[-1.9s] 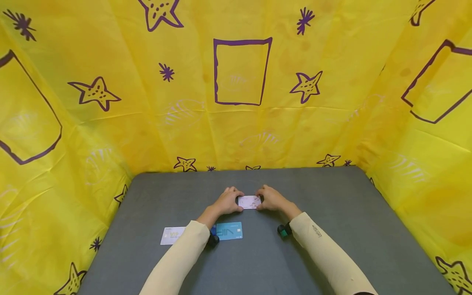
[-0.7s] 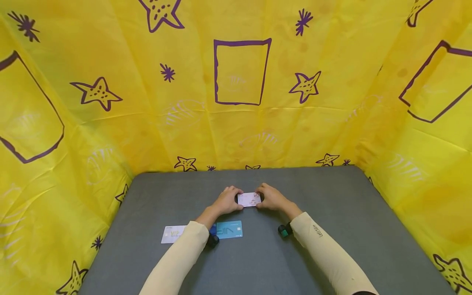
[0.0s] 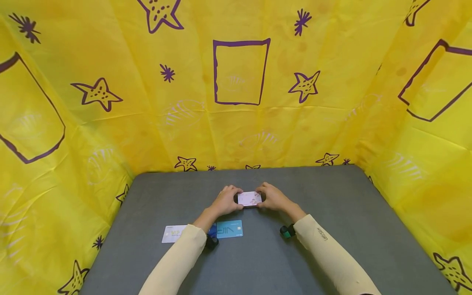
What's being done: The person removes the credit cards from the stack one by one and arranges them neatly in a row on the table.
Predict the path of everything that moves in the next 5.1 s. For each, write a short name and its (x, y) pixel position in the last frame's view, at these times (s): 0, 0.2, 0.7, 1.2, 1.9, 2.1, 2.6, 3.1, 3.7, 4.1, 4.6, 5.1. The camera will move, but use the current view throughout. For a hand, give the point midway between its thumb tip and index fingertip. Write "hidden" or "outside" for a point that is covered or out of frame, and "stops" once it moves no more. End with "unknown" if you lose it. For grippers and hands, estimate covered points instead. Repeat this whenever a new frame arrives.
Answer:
pale pink illustrated card: (249, 199) (249, 199) (250, 198) (251, 200) (252, 205) (254, 206) (255, 214) (255, 222) (255, 226) stops
left hand: (241, 201) (240, 202) (240, 201) (241, 203) (243, 207) (243, 208) (244, 216) (245, 225) stops
right hand: (254, 201) (254, 201) (254, 201) (255, 202) (258, 206) (259, 209) (261, 217) (261, 224) (260, 228) (260, 229) (260, 230) (260, 224)

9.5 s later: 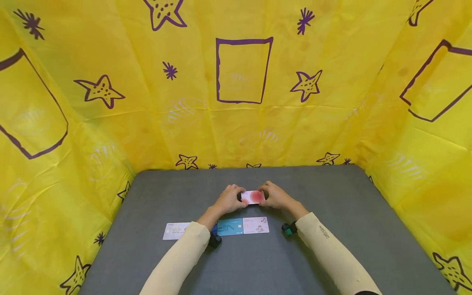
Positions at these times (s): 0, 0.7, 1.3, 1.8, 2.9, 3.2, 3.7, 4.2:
white card with red circle: (253, 197) (256, 199) (259, 199) (263, 201) (277, 216) (279, 220) (280, 222) (279, 224)
left hand: (244, 200) (247, 202) (250, 202) (253, 203) (267, 218) (269, 223) (271, 225) (270, 227)
right hand: (256, 200) (260, 201) (263, 201) (267, 203) (281, 219) (283, 222) (285, 224) (285, 226)

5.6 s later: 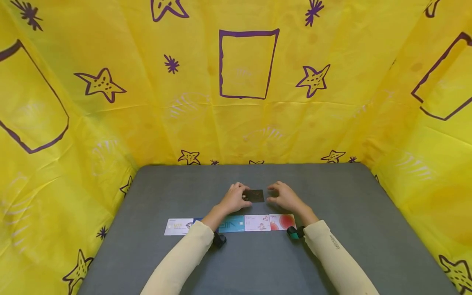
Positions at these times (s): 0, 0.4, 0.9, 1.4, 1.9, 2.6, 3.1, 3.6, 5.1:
black chip card: (253, 196) (253, 196) (252, 196) (252, 195) (252, 195) (253, 196) (256, 194) (260, 194) (277, 203)
left hand: (249, 198) (245, 198) (245, 198) (245, 198) (245, 198) (246, 198) (248, 196) (253, 197) (268, 205)
right hand: (265, 196) (257, 197) (255, 198) (255, 197) (255, 197) (256, 197) (259, 196) (264, 196) (280, 205)

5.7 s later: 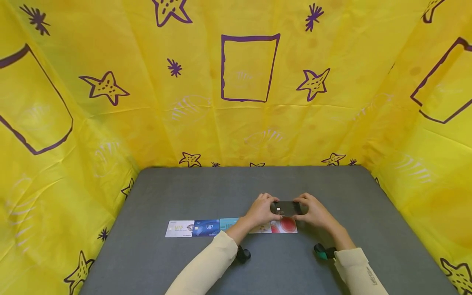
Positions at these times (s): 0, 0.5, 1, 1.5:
black chip card: (288, 208) (297, 212) (305, 216) (309, 223)
left hand: (279, 211) (287, 215) (295, 219) (300, 226)
right hand: (292, 212) (301, 214) (310, 218) (314, 225)

